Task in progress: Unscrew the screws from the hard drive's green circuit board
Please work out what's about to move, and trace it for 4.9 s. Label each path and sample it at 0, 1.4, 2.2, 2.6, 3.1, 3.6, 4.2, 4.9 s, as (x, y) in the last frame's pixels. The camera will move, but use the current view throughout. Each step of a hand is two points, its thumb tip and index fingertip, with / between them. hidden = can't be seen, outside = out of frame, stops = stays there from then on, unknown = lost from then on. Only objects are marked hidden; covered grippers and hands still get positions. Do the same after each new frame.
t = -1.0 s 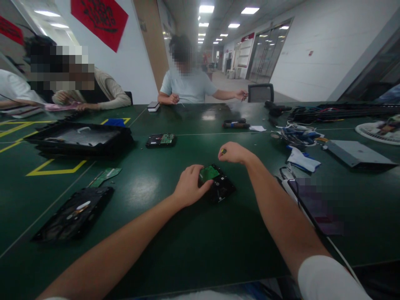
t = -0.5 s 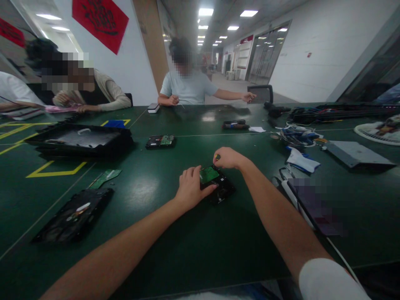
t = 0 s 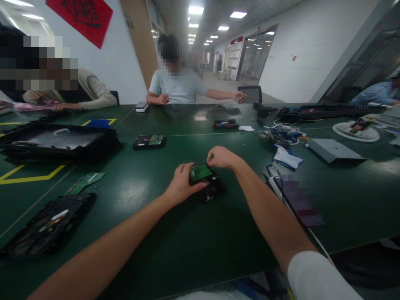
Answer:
small yellow and black screwdriver: (211, 157) (214, 156) (213, 158) (212, 159) (212, 159) (211, 159) (217, 145) (215, 143)
left hand: (204, 184)/(195, 163) (202, 174)/(204, 164) (203, 175)/(204, 165) stops
right hand: (211, 164)/(209, 163) (213, 164)/(211, 162) (211, 168)/(209, 166) (210, 169)/(208, 167) (209, 169)/(207, 168) (209, 168)/(207, 167) (209, 146)/(213, 144) (208, 147)/(209, 145)

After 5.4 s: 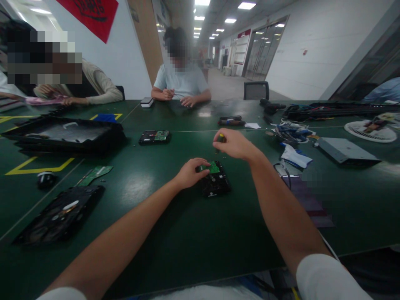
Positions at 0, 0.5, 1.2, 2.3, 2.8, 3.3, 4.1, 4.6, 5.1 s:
small yellow and black screwdriver: (222, 140) (222, 140) (221, 140) (218, 148) (219, 148) (218, 147) (215, 146) stops
right hand: (215, 144)/(215, 142) (215, 145)/(215, 143) (214, 146)/(214, 143) (212, 136)/(211, 144) (214, 135)/(212, 142) (216, 135)/(216, 140) (214, 134)/(209, 137) (214, 134)/(210, 137) (211, 135)/(209, 139)

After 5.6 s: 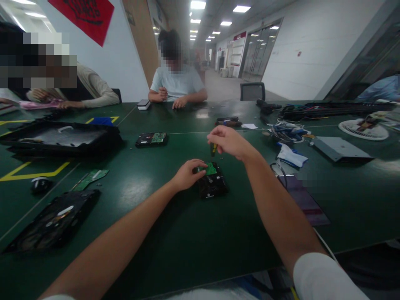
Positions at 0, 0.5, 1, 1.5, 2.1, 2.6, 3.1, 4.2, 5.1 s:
right hand: (207, 136)/(210, 139) (207, 137)/(207, 136) (205, 139)/(208, 138) (209, 139)/(211, 136) (210, 140)/(211, 135) (211, 139)/(212, 136) (212, 139)/(214, 135) (214, 138)/(213, 136) (216, 139)/(214, 135)

